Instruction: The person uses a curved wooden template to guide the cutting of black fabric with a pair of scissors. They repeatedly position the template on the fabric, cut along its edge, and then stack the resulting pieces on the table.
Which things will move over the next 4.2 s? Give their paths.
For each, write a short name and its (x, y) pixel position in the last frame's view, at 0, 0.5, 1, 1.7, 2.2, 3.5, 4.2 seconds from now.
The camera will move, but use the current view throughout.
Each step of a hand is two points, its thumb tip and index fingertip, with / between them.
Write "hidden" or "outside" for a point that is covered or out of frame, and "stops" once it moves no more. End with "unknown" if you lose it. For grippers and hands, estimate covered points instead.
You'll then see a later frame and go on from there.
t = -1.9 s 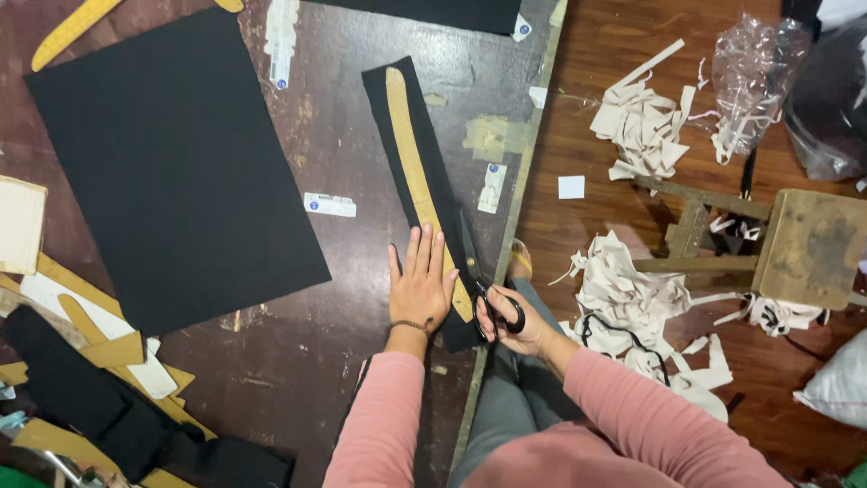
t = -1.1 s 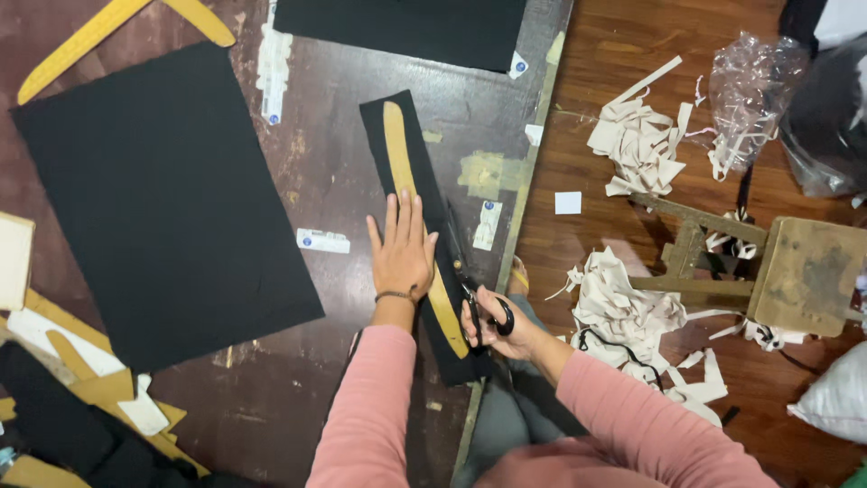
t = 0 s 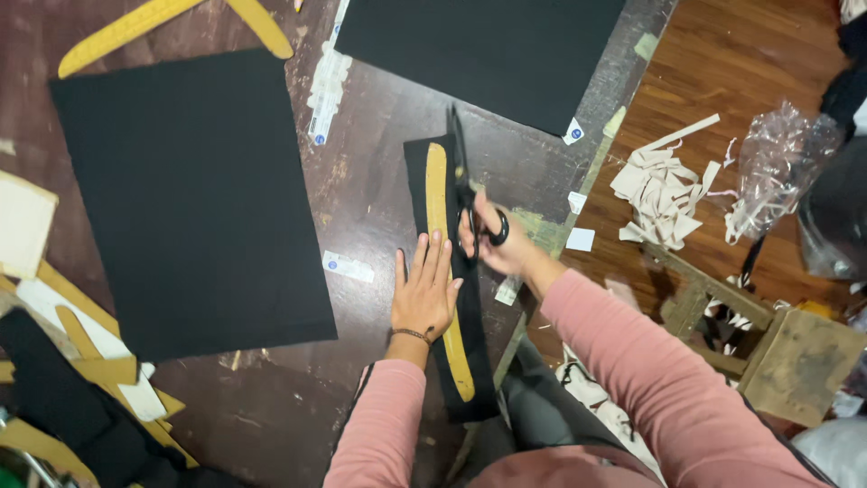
black-handled scissors: (465, 187) (506, 167) (503, 175) stops
curved wooden template: (440, 271) (417, 253) (368, 230) (351, 219) stops
black fabric strip: (462, 278) (427, 299) (419, 312) (398, 330) (400, 322) (412, 304) (407, 289)
left hand: (463, 288)/(452, 250) (424, 312)/(414, 274) (414, 432)/(384, 430) (406, 420)/(376, 412) (401, 409)/(403, 409) (388, 442)/(388, 429) outside
right hand: (483, 194)/(467, 231) (516, 216)/(537, 182) (382, 308)/(367, 288) (419, 453)/(388, 406) (401, 416)/(392, 401) (442, 287)/(416, 254) (411, 356)/(388, 341)

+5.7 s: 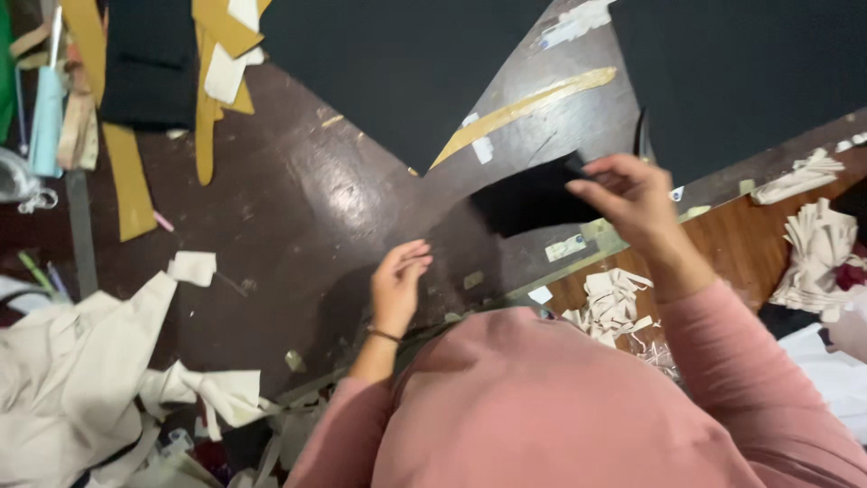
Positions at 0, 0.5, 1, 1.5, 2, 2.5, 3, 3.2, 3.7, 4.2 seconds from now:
black fabric strip: (531, 195) (485, 170) (501, 162) (508, 170) (508, 170) (508, 170) (508, 170) (508, 170) hidden hidden
stack of black fabric strips: (149, 65) (149, 65) (131, 26) (272, 213) (300, 230) (304, 237) (302, 241) (309, 241) (429, 249) (500, 170)
small folded black fabric piece: hidden hidden hidden (311, 233) (311, 233) (311, 233) (311, 234) (314, 227) (276, 240) (292, 261)
left hand: (419, 270)/(422, 248) (211, 162)/(204, 158) (184, 124)/(176, 128) (334, 310)/(325, 314) (343, 316)/(341, 315) (343, 323)/(344, 325) (329, 313)/(330, 298) (345, 282)/(344, 280) (224, 312)/(213, 308) (265, 338)/(259, 336)
right hand: (563, 195)/(575, 178) (484, 247)/(475, 230) (419, 214)/(414, 197) (335, 309)/(330, 299) (368, 321)/(352, 304) (356, 310)/(343, 296) (363, 325)/(353, 318) (368, 328)/(357, 322) (500, 221)/(494, 188) (464, 235)/(468, 203)

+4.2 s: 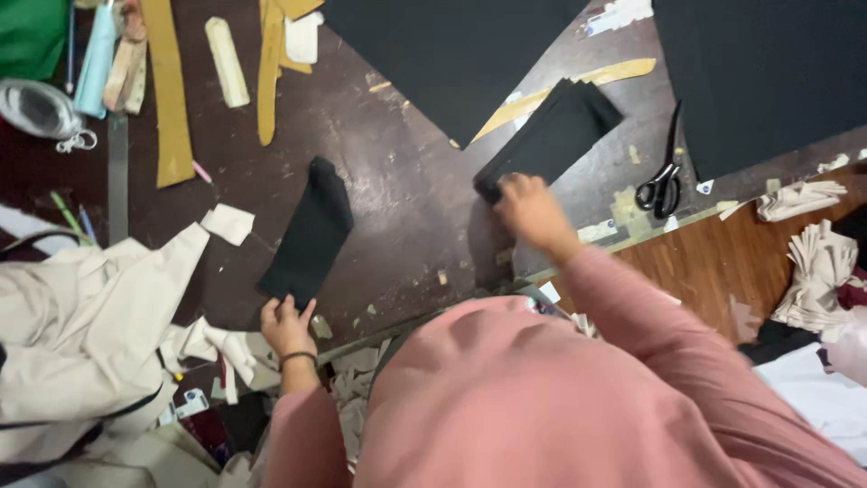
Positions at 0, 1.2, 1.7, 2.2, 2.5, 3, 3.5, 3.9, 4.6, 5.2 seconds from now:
stack of black fabric strips: (550, 138) (419, 176) (394, 166) (412, 193) (383, 149) outside (349, 98) outside outside hidden
small folded black fabric piece: (312, 237) (332, 241) (342, 230) (343, 223) (326, 245) (326, 252) (318, 270) (321, 261) (312, 258) (302, 249)
large black fabric sheet: (454, 54) (454, 54) (454, 54) (454, 54) (454, 54) (454, 54) (454, 54) (454, 54) outside outside
left hand: (288, 302)/(281, 301) (297, 296)/(292, 313) (295, 289)/(285, 316) (298, 280)/(299, 288) (289, 296)/(291, 308) (291, 297)/(287, 319) (295, 308)/(288, 309) (287, 298)/(277, 323) (289, 296)/(296, 307) (361, 204)/(363, 183)
right hand: (502, 207)/(510, 175) (452, 149)/(438, 142) (404, 144)/(399, 131) (418, 184)/(391, 145) (372, 109)/(355, 85) outside outside outside (419, 126)/(417, 89) (527, 124)/(517, 114)

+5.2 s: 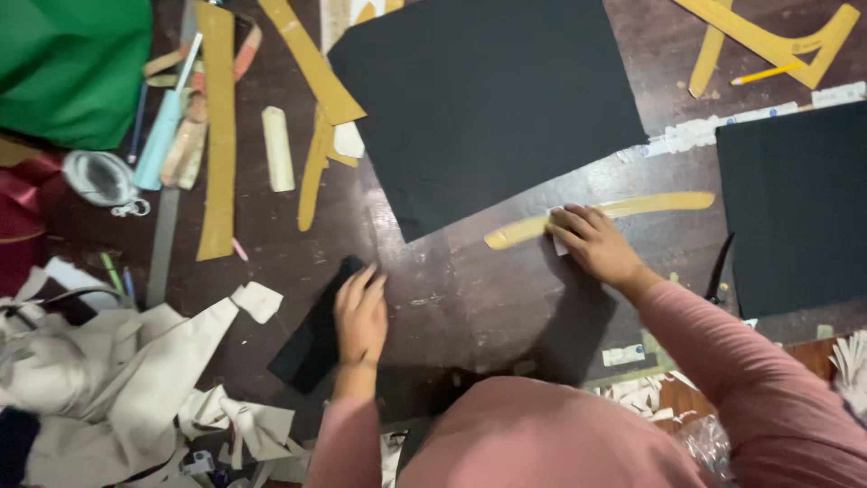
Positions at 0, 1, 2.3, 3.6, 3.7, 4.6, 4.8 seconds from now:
curved wooden template: (596, 213) (673, 95) stops
large black fabric sheet: (488, 95) (506, 179) (512, 253) stops
left hand: (377, 305)/(381, 286) (419, 323)/(422, 317) (395, 335)/(387, 338) (396, 340)/(386, 344) (397, 339)/(387, 344) (369, 297)/(367, 298) (326, 226)/(311, 216)
right hand: (556, 248)/(547, 235) (638, 259)/(631, 248) (630, 296)/(640, 294) (635, 296)/(644, 295) (635, 296)/(645, 295) (601, 304)/(606, 295) (602, 302)/(607, 293)

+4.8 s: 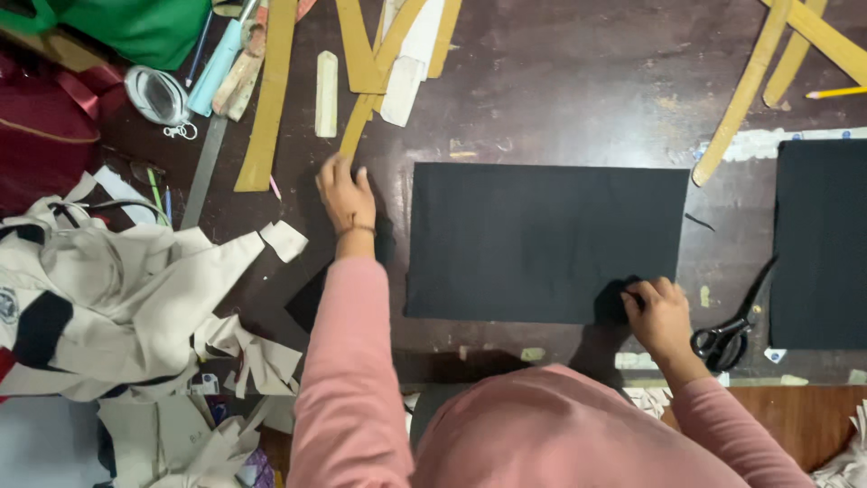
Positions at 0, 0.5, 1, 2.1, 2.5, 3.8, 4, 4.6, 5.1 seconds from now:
curved wooden template with tape: (379, 68) (401, 104) (517, 220) (539, 297) (540, 298) (547, 302) stops
left hand: (365, 180)/(352, 168) (367, 214)/(352, 199) (447, 286)/(442, 265) (435, 315)/(441, 301) (422, 295)/(421, 287) (420, 295)/(426, 287) (442, 333)/(452, 314) (449, 339)/(452, 318) (453, 385)/(462, 362)
right hand: (626, 307)/(633, 299) (607, 280)/(610, 271) (588, 207)/(561, 200) (663, 307)/(671, 304) (647, 318)/(651, 309) (674, 303)/(677, 296) (663, 329)/(659, 321) (681, 330)/(677, 317) (713, 361)/(728, 368)

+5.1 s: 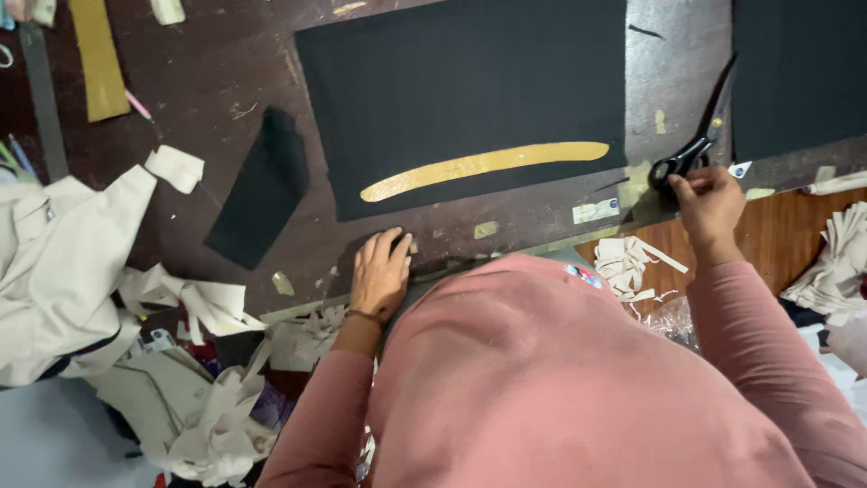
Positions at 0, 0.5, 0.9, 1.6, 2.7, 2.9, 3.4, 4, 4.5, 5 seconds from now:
black-handled scissors: (702, 140) (705, 146) (738, 115) (699, 98) (698, 97) (696, 94) (689, 95) (662, 101) (617, 113) (600, 119)
left hand: (405, 270)/(410, 245) (477, 244)/(484, 223) (555, 230)/(561, 183) (560, 224)/(566, 182) stops
right hand: (673, 182)/(689, 184) (709, 186)/(707, 186) (749, 160)/(751, 153) (732, 141)/(737, 118) (733, 138)/(746, 111) (733, 135)/(747, 108) (715, 138)/(729, 112) (684, 140)/(698, 117) (651, 153)/(662, 126) (633, 151)/(644, 126)

